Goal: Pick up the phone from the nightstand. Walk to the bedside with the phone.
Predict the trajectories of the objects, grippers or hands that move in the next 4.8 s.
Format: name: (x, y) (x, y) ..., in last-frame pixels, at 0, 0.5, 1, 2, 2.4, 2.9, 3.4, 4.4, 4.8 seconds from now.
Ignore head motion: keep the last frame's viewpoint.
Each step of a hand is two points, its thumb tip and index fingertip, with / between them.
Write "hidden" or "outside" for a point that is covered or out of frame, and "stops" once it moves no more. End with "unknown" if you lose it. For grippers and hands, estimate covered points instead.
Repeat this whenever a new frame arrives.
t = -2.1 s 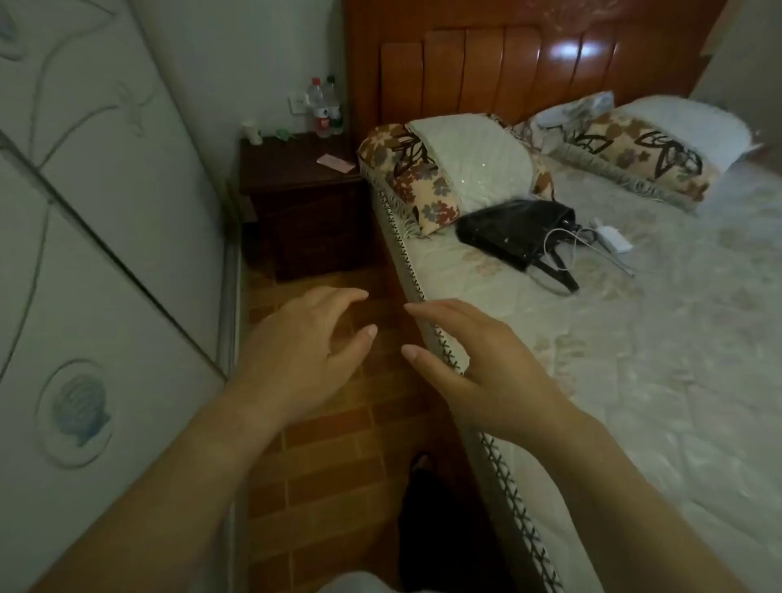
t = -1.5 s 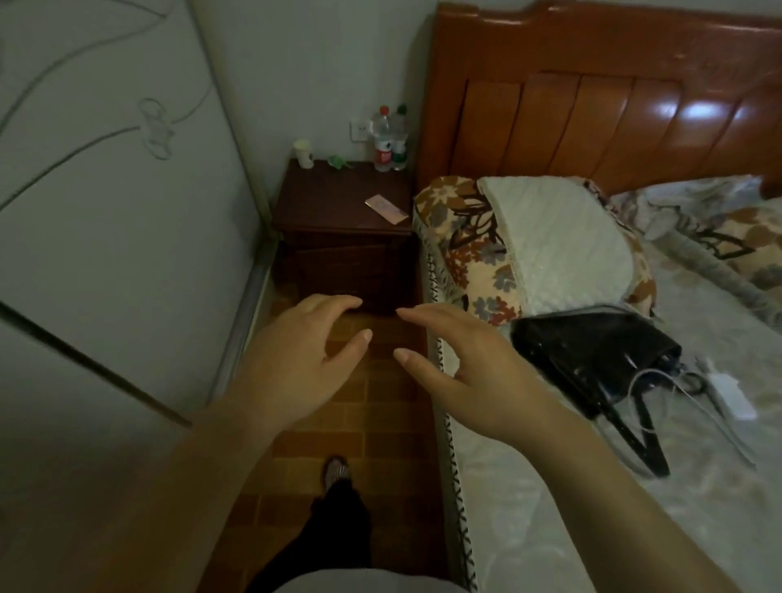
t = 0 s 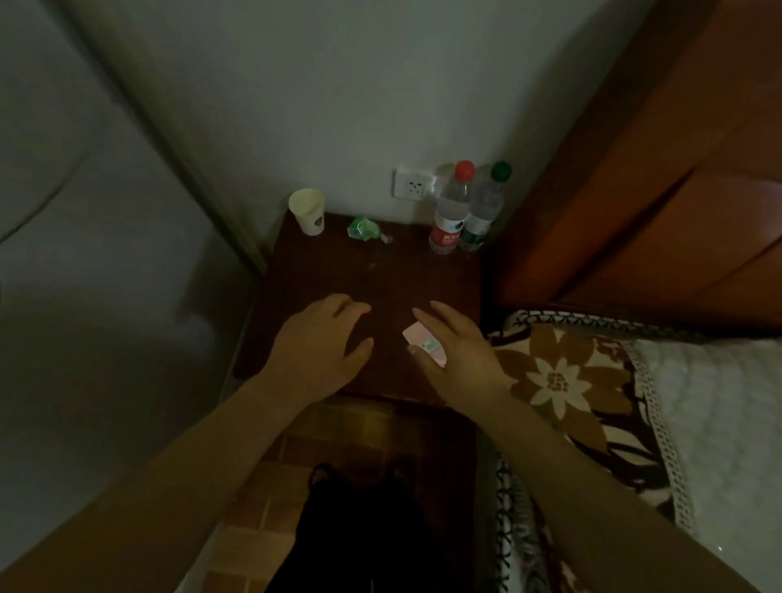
pink phone: (430, 350) (430, 350) (431, 347) (441, 364) (458, 360) (495, 497) outside hidden hidden
left hand: (373, 338)/(367, 300) (377, 342)/(371, 310) (378, 350)/(372, 314) (382, 342)/(375, 310) (400, 310)/(395, 270) (460, 357)/(495, 308) outside unknown
right hand: (412, 346)/(418, 307) (403, 342)/(413, 311) (407, 349)/(416, 316) (422, 347)/(435, 315) (435, 324)/(463, 286) (502, 418)/(600, 388) unknown

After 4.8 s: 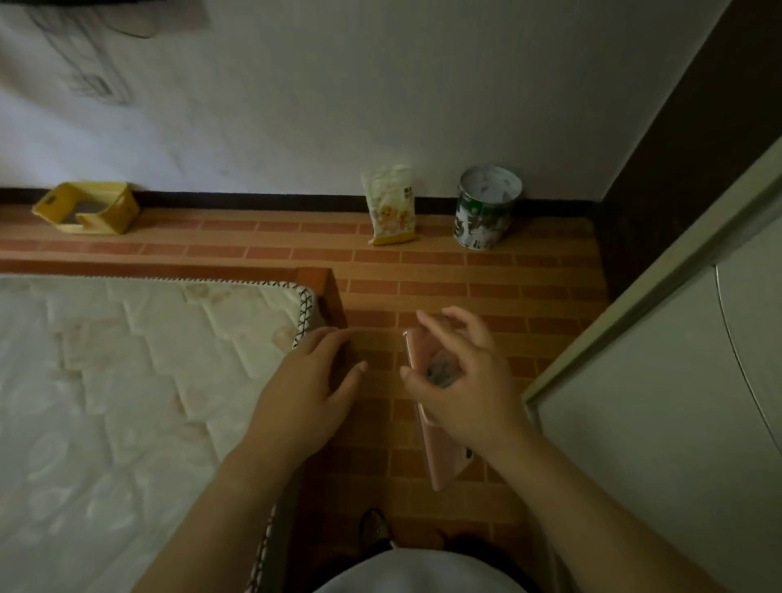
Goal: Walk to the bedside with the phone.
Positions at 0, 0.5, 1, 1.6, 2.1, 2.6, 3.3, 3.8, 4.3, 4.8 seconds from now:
pink phone: (439, 406) (507, 212) (454, 113) (333, 35) (236, 22) (149, 20) outside outside outside outside
left hand: (367, 362)/(357, 325) (465, 182)/(462, 164) (425, 101)/(416, 92) (300, 40)/(290, 35) (209, 27)/(196, 23) (119, 28)/(103, 31) outside outside outside outside
right hand: (403, 372)/(422, 304) (487, 192)/(505, 154) (438, 96)/(443, 75) (317, 26)/(316, 7) (218, 17)/(210, 1) (129, 17)/(113, 8) outside outside outside outside

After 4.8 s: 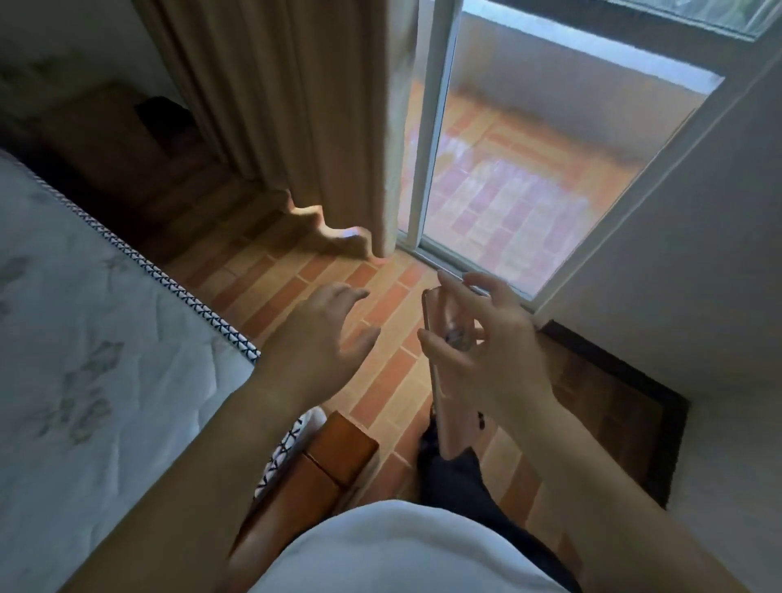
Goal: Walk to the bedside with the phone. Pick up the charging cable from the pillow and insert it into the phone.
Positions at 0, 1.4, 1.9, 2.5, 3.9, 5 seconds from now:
pink phone: (452, 370) (154, 6) outside outside outside outside
left hand: (379, 325)/(371, 288) (104, 13)/(91, 15) outside outside outside outside
right hand: (417, 329)/(438, 270) outside outside outside outside outside

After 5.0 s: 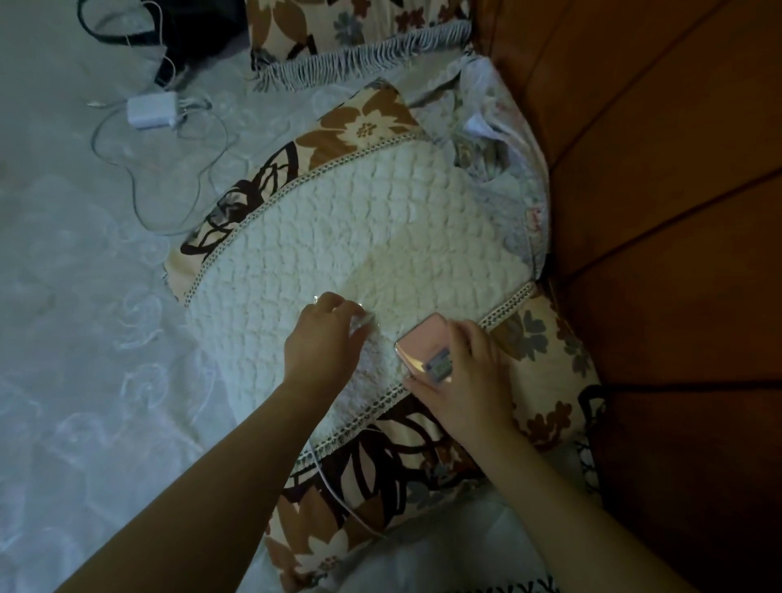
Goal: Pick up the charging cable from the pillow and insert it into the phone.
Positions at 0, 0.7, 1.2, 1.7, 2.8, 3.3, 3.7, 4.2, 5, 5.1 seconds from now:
pink phone: (437, 364) (450, 408) outside outside hidden hidden hidden hidden hidden hidden
white charging cable: (346, 506) (338, 513) outside outside outside hidden hidden hidden hidden hidden
left hand: (371, 322)/(360, 310) (382, 372)/(382, 357) outside/(380, 584) unknown
right hand: (406, 376)/(447, 320) (415, 423)/(452, 363) outside unknown

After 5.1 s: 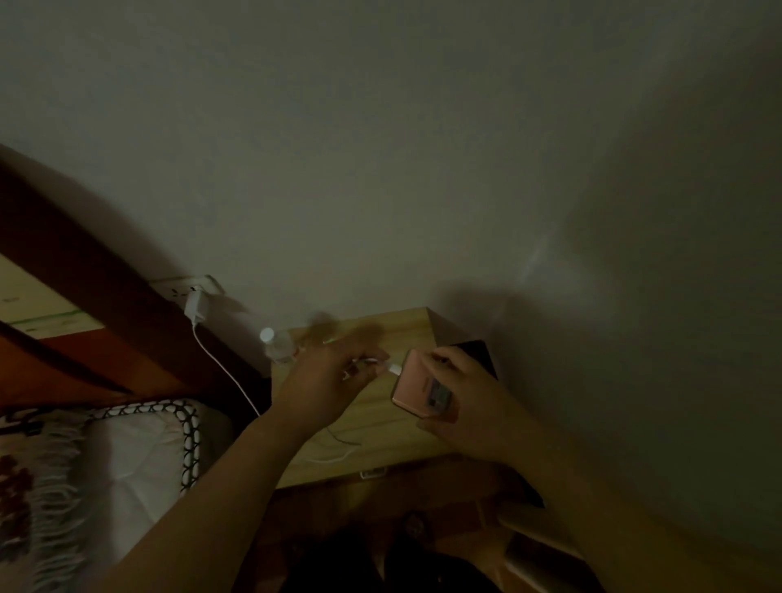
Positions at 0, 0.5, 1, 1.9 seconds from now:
pink phone: (428, 390) (416, 394) (414, 407) (410, 405)
white charging cable: (315, 461) (287, 414) (314, 427) (308, 420)
left hand: (384, 367)/(388, 357) (383, 376)/(385, 375) (380, 404)/(379, 383) (371, 408)/(368, 385)
right hand: (414, 419)/(418, 341) (407, 413)/(409, 360) (405, 418)/(405, 382) (396, 412)/(395, 384)

